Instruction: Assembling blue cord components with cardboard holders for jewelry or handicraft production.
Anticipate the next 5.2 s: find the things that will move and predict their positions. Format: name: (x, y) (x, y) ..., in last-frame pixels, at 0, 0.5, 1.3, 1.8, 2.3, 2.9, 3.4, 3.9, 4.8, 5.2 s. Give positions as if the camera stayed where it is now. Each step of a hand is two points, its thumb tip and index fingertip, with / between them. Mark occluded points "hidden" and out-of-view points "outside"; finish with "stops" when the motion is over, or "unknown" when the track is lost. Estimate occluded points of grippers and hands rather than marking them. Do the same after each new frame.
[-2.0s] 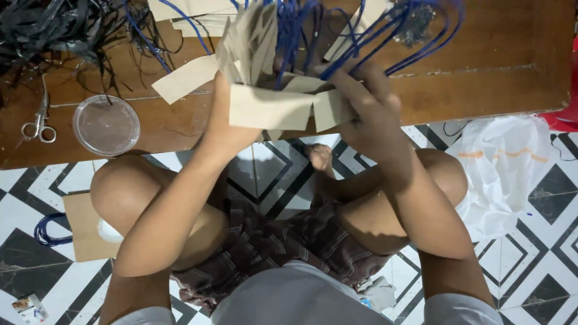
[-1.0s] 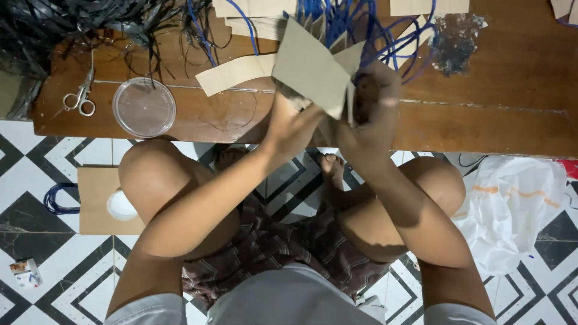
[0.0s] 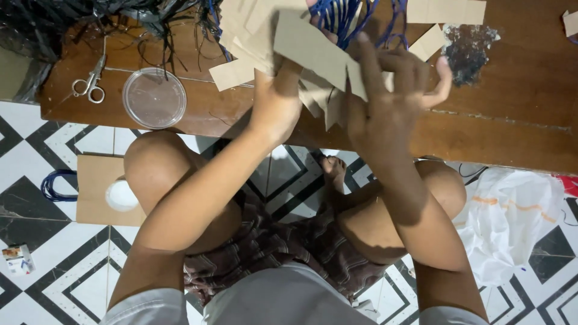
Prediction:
bundle of cardboard strips with blue cords: (284, 45) (283, 41) (295, 42) (299, 43) (300, 52) (292, 48) (309, 54) (304, 53) (312, 58) (311, 54)
cardboard strip with blue cord loop: (321, 54) (312, 109) (323, 113) (339, 103) (435, 91) (530, 88) hidden hidden hidden hidden
left hand: (307, 56)/(302, 23) (302, 38)/(308, 19) (312, 41)/(301, 25) (317, 73)/(311, 32) (300, 55)/(295, 21) (304, 45)/(299, 15) (340, 72)/(332, 22) (301, 54)/(310, 35) (291, 45)/(323, 30) (320, 86)/(326, 37)
right hand: (355, 83)/(365, 34) (322, 111)/(350, 85) (351, 110)/(355, 60) (344, 107)/(362, 62) (428, 66)/(424, 63) outside/(544, 85) (445, 73)/(459, 70) (319, 97)/(349, 48) (323, 105)/(394, 50) (317, 108)/(338, 65)

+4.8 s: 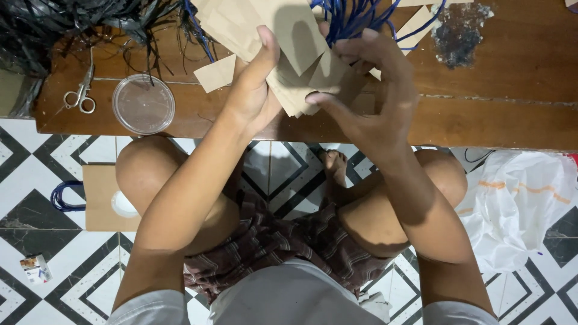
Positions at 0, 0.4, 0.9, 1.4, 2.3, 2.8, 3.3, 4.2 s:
bundle of cardboard strips with blue cords: (289, 50) (289, 45) (301, 43) (331, 53) hidden hidden (197, 20) (315, 58)
cardboard strip with blue cord loop: (218, 73) (218, 73) (218, 73) (218, 73) (218, 73) (219, 64) (383, 9) hidden
left hand: (267, 37)/(300, 19) (300, 78)/(304, 26) (319, 79)/(309, 23) (335, 85)/(336, 43) unknown
right hand: (306, 98)/(369, 34) (301, 101)/(317, 54) (307, 89)/(317, 56) (309, 115)/(373, 14) (298, 83)/(291, 70) (288, 63)/(277, 63) (391, 56)/(396, 21) (410, 158)/(372, 56)

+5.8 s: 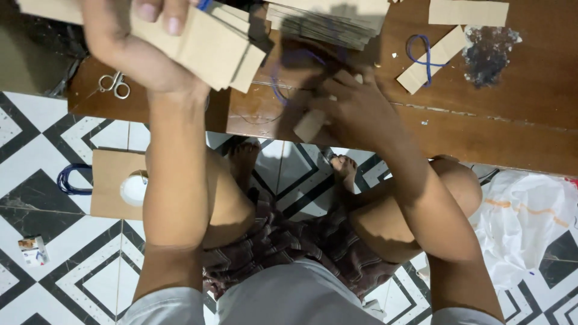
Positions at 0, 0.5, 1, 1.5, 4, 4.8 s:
bundle of cardboard strips with blue cords: hidden (198, 35) (214, 33) (230, 37) outside outside
cardboard strip with blue cord loop: (314, 121) (326, 145) (298, 120) (304, 130) hidden hidden
cardboard strip with blue cord loop: hidden (301, 87) (301, 87) (290, 130) hidden hidden
right hand: (328, 124)/(306, 101) (337, 141)/(336, 134) (309, 113)/(308, 105) (314, 148)/(300, 109) outside outside

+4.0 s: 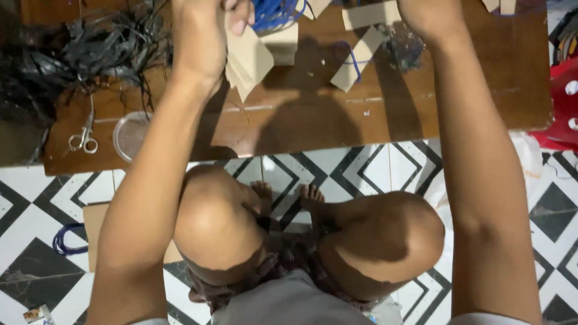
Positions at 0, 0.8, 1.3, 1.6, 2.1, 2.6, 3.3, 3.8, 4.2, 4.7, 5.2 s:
bundle of cardboard strips with blue cords: (248, 45) outside outside (297, 30) (286, 56) (278, 59) (284, 45) (300, 48) (316, 60) (343, 76) (333, 108)
cardboard strip with blue cord loop: hidden (330, 3) outside (338, 63) (288, 78) (266, 97) (297, 106) (311, 106) (331, 112) hidden hidden
left hand: outside outside (252, 13)/outside (339, 90)/(341, 43) (301, 57)/(324, 53) (266, 61)/(313, 59) (326, 86)/(321, 34) (337, 90)/(319, 20) (343, 106)/(332, 42) (328, 136)/(348, 83) (328, 145)/(322, 128)
right hand: outside (333, 18)/outside outside (356, 42)/(366, 33) (326, 54)/(341, 12) (341, 47)/(345, 37) (326, 57)/outside (326, 46)/outside (355, 25)/outside (315, 102)/(346, 23) (341, 21)/(356, 75)

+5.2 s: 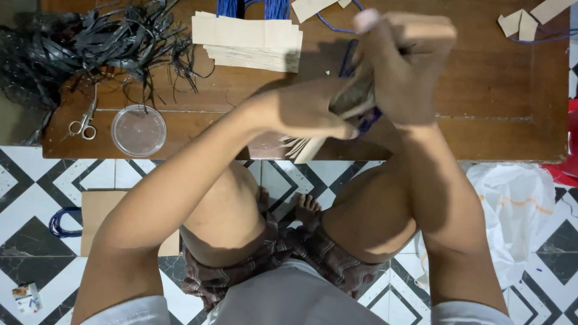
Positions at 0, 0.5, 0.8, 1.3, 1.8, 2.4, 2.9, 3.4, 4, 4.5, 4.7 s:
bundle of cardboard strips with blue cords: (352, 99) (327, 49) (287, 26) (306, 25) (323, 36) (360, 65) (369, 62) (293, 35) (277, 15) (374, 42) (394, 49)
cardboard strip with blue cord loop: hidden hidden hidden hidden hidden hidden hidden (402, 73) (414, 71) (386, 60) (397, 65)
left hand: (345, 135)/(340, 120) (371, 56)/(369, 1) outside outside (347, 43)/outside (367, 119)/(362, 78) (369, 127)/(376, 74) (316, 72)/(319, 11) outside (395, 68)/(409, 35) (415, 78)/(416, 71)
right hand: (367, 18)/(377, 69) (376, 34)/outside (303, 87)/outside (321, 60)/(336, 2) (345, 101)/outside (330, 71)/(354, 26) (322, 82)/(367, 20) (427, 49)/(416, 44) (448, 68)/(445, 57) (431, 29)/(429, 15) (444, 38)/(454, 22)

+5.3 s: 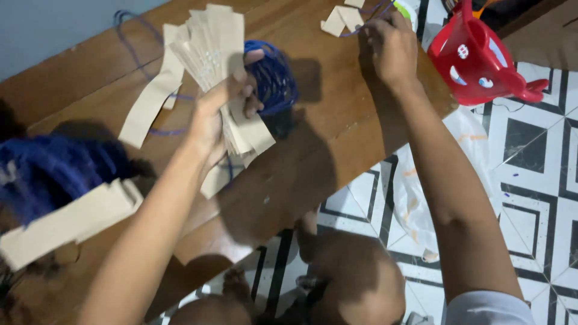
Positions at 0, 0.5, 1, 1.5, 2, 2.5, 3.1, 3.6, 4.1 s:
bundle of cardboard strips with blue cords: (230, 86) (232, 53) (197, 87) (30, 176) (18, 194) (65, 156) outside outside outside
folded cardboard strip with blue cord: (341, 20) (313, 49) (285, 104) (141, 134) (216, 187) (50, 116) outside hidden hidden
left hand: (241, 80)/(258, 57) (263, 52)/(258, 34) (272, 137)/(259, 108) (138, 198)/(81, 136) (39, 184)/(65, 180) (67, 167)/(97, 121) outside outside outside/(12, 155)
right hand: (374, 36)/(368, 26) (346, 53)/(347, 54) (312, 116)/(323, 91) (182, 131)/(157, 111) (215, 160)/(197, 163) (35, 172)/outside (45, 227)/(15, 205) (148, 137)/(138, 123) outside

